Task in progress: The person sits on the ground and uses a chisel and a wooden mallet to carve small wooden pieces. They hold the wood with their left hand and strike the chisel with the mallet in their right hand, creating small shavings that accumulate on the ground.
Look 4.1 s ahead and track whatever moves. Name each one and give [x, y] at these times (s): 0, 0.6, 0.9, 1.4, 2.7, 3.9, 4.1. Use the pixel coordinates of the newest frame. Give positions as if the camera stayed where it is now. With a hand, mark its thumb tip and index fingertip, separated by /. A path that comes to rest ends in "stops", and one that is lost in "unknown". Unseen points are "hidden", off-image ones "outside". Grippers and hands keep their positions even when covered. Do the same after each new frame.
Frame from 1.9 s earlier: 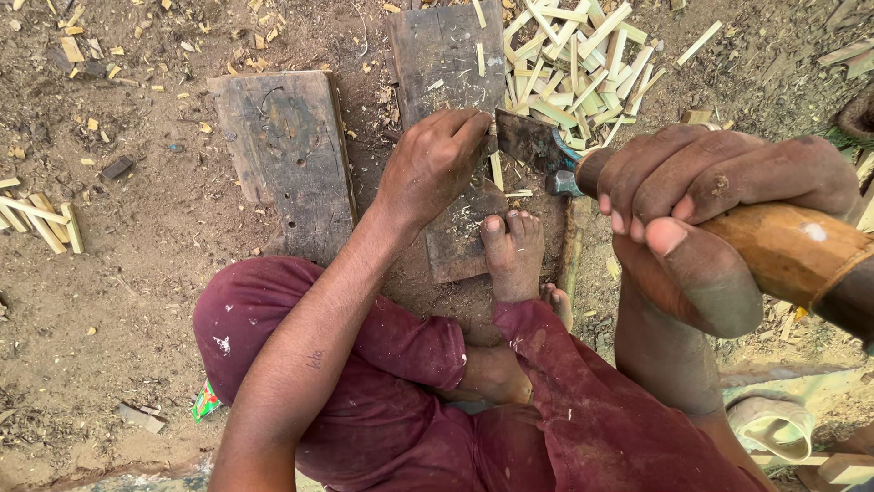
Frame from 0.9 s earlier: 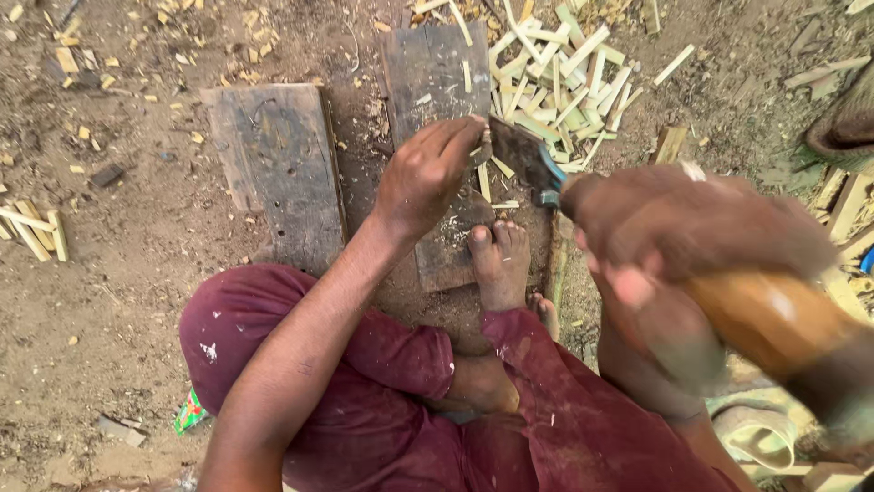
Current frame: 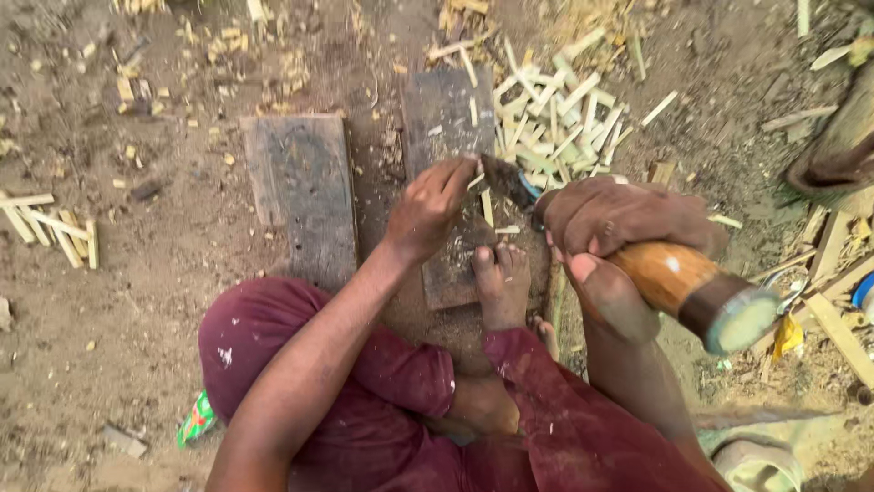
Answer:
wide chisel with orange wooden handle: [647, 267] [632, 261] [612, 236] [612, 235] [607, 234] [602, 217] [606, 216]
small bamboo peg: [479, 167] [480, 174] [473, 165] [468, 169] [456, 153] [467, 165] [464, 164]
left hand: [467, 183]/[469, 158] [451, 182]/[462, 170] [467, 186]/[463, 171] [456, 177]/[466, 156] [445, 149]/[450, 127] [462, 152]/[472, 141] [461, 151]/[464, 141]
right hand: [576, 253]/[604, 240] [560, 249]/[589, 237] [557, 242]/[584, 235] [538, 225]/[572, 209] [559, 228]/[578, 222] [551, 216]/[572, 201] [552, 215]/[575, 201]

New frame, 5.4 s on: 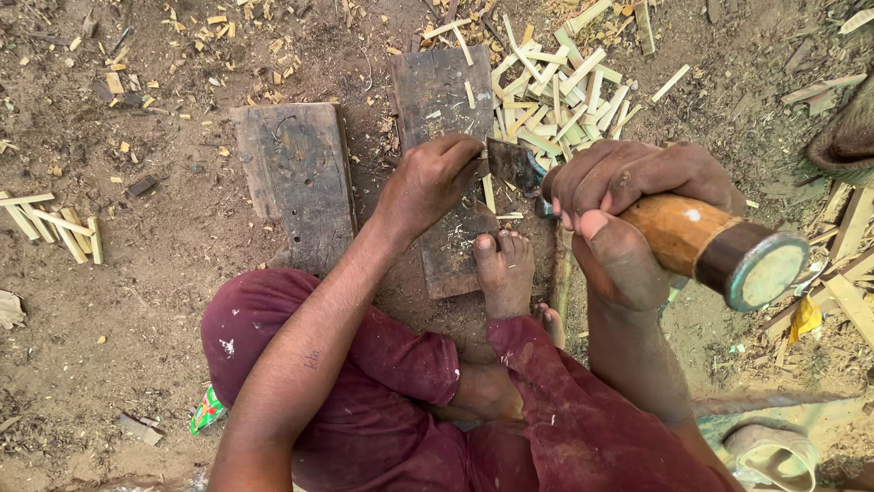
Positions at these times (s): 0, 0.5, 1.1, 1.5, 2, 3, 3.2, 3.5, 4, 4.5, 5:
wide chisel with orange wooden handle: [661, 224] [619, 240] [627, 224] [615, 226] [629, 237] [604, 214] [589, 196] [640, 216] [720, 270] [670, 233] [681, 229]
small bamboo peg: [483, 153] [479, 146] [478, 149] [478, 146] [478, 152] [454, 143] [455, 139] [451, 133] [464, 140] [464, 144] [472, 146]
left hand: [480, 157]/[479, 149] [465, 155]/[476, 142] [463, 156]/[469, 142] [463, 158]/[469, 137] [470, 163]/[473, 139] [445, 141]/[451, 133] [436, 134]/[446, 129] [444, 136]/[442, 126] [464, 145]/[465, 127] [460, 148]/[468, 134] [471, 153]/[473, 138]
right hand: [595, 210]/[627, 201] [558, 228]/[583, 223] [559, 212]/[591, 199] [559, 226]/[586, 210] [555, 221]/[591, 203] [550, 197]/[566, 178] [547, 201]/[556, 186] [586, 201]/[610, 190] [640, 249]/[668, 241] [601, 213]/[635, 209] [605, 211]/[637, 208]

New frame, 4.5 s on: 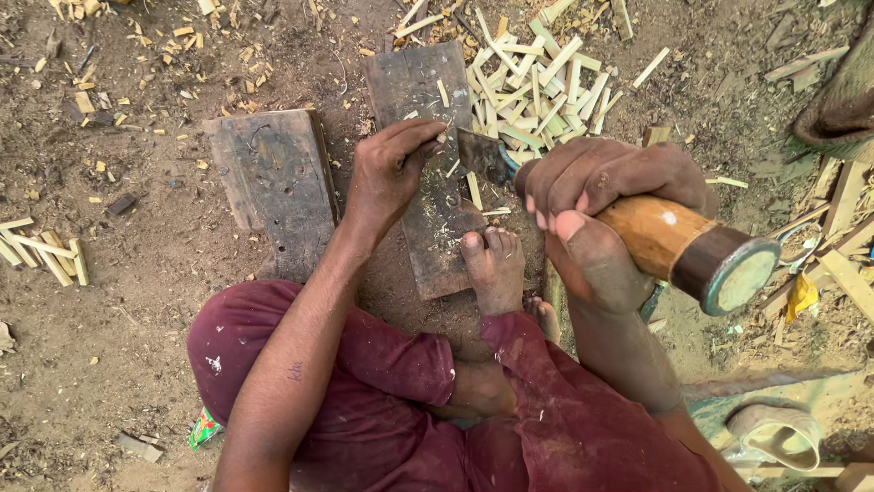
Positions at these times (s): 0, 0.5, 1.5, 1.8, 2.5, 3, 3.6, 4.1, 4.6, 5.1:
wide chisel with orange wooden handle: [639, 225] [649, 221] [606, 226] [620, 213] [600, 206] [590, 190] [574, 163] [593, 182] [593, 188] [583, 193]
small bamboo peg: [441, 138] [449, 140] [458, 140] [460, 135] [452, 126] [451, 125] [436, 143] [426, 147] [415, 112] [440, 114]
left hand: [437, 142]/[444, 128] [448, 147]/[449, 132] [446, 157]/[449, 132] [452, 143]/[451, 130] [456, 146]/[452, 130] [457, 148]/[453, 132] [433, 139]/[433, 135] [393, 126]/[405, 109] [375, 100]/[400, 85] [396, 119]/[396, 112]
right hand: [569, 208]/[603, 202] [572, 206]/[605, 201] [534, 221]/[563, 206] [551, 203]/[578, 189] [534, 210]/[567, 196] [535, 197]/[563, 185] [520, 167]/[539, 158] [537, 179]/[560, 169] [538, 186]/[562, 171] [527, 191]/[553, 174]

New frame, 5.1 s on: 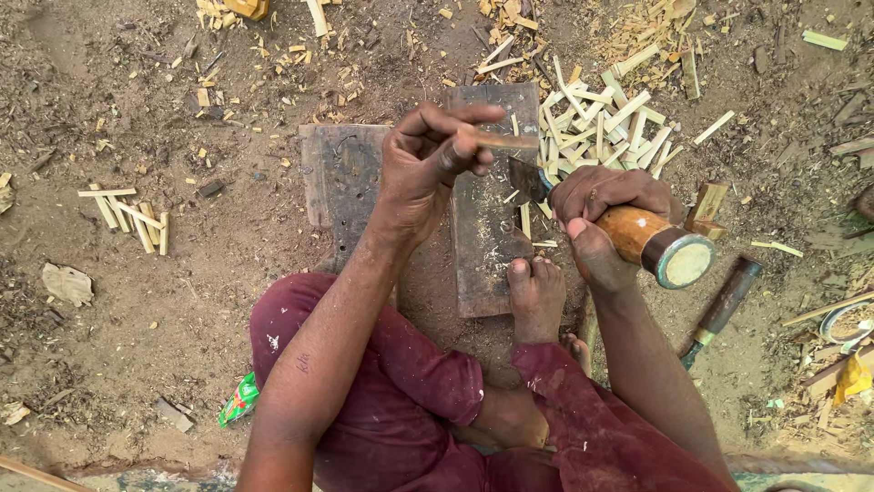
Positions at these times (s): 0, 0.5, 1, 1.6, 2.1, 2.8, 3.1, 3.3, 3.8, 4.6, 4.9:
wide chisel with orange wooden handle: [625, 228] [616, 231] [645, 219] [743, 246] [725, 239] [671, 247] [682, 228] [720, 273] [647, 213] [630, 234] [656, 239]
small bamboo peg: [500, 141] [468, 173] [499, 158] [508, 169] [505, 168] [503, 161] [499, 150] [510, 146] [508, 151] [488, 151] [483, 147]
left hand: [460, 140]/[460, 135] [443, 142]/[472, 133] [490, 158]/[496, 131] [502, 177]/[507, 163] [503, 176]/[504, 167] [501, 161]/[499, 159] [499, 159]/[499, 157] [493, 157]/[501, 149] [494, 169]/[499, 162] [478, 154]/[482, 148] [479, 139]/[476, 122]
right hand: [572, 219]/[599, 207] [564, 220]/[587, 211] [591, 213]/[614, 206] [669, 227]/[696, 217] [650, 221]/[681, 209] [608, 225]/[632, 218] [615, 209]/[651, 208] [605, 214]/[631, 224] [585, 211]/[613, 204] [580, 220]/[603, 221] [605, 228]/[625, 220]

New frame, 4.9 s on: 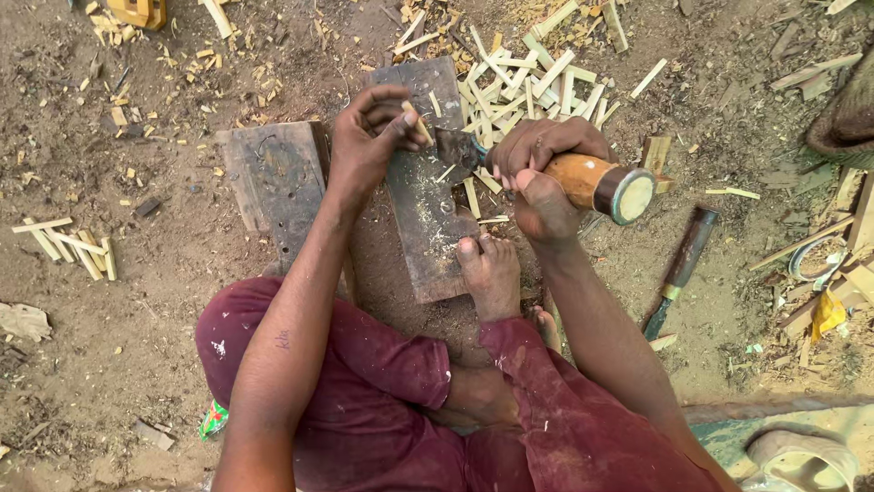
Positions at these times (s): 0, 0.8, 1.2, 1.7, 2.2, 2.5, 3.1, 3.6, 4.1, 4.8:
wide chisel with orange wooden handle: [574, 176] [564, 167] [579, 172] [576, 155] [770, 220] [694, 260] [712, 264] [705, 242] [710, 259] [703, 278]
small bamboo peg: [418, 123] [424, 129] [393, 136] [175, 269] hidden hidden hidden hidden hidden hidden
flat pale bamboo piece: hidden hidden hidden hidden hidden hidden hidden [506, 180] [457, 188] [463, 174]
left hand: [411, 114]/[407, 99] [415, 113]/[416, 106] [382, 127]/[397, 119] [145, 255]/[141, 242] [251, 186]/[239, 168] [480, 144]/[479, 101] [559, 97]/[543, 81] [509, 172]/[515, 145] [459, 201]/[453, 179] [465, 180]/[459, 158]
right hand: [524, 173]/[542, 162] [517, 164]/[536, 155] [531, 171]/[549, 162] [532, 153]/[548, 131] [708, 214]/[732, 208] [655, 250]/[673, 246] [673, 255]/[684, 252] [659, 239]/[673, 236] [647, 243]/[670, 236] [635, 255]/[667, 244]

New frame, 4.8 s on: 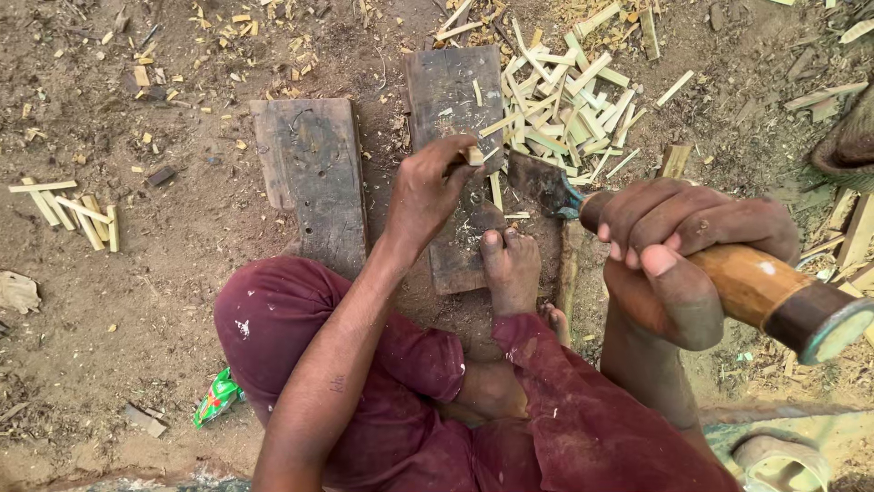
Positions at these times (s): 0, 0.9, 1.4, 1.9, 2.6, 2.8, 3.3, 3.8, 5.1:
wide chisel with orange wooden handle: [727, 276] [745, 269] [696, 247] [674, 248] [554, 352] [595, 317] [628, 246] [599, 234] [584, 203]
left hand: [474, 163]/[471, 140] [480, 159]/[471, 141] [484, 171]/[470, 166] [488, 167]/[486, 152] [471, 174]/[471, 156] [470, 170]/[469, 154] [469, 166]/[471, 154] [468, 156]/[469, 153] [551, 201]/[567, 125]
right hand: [662, 251]/[695, 242] [675, 243]/[711, 230] [629, 226]/[653, 225] [606, 221]/[637, 220] [506, 334]/[520, 329] [534, 285]/[547, 294] [554, 218]/[586, 215] [533, 218]/[570, 212] [517, 198]/[534, 205]

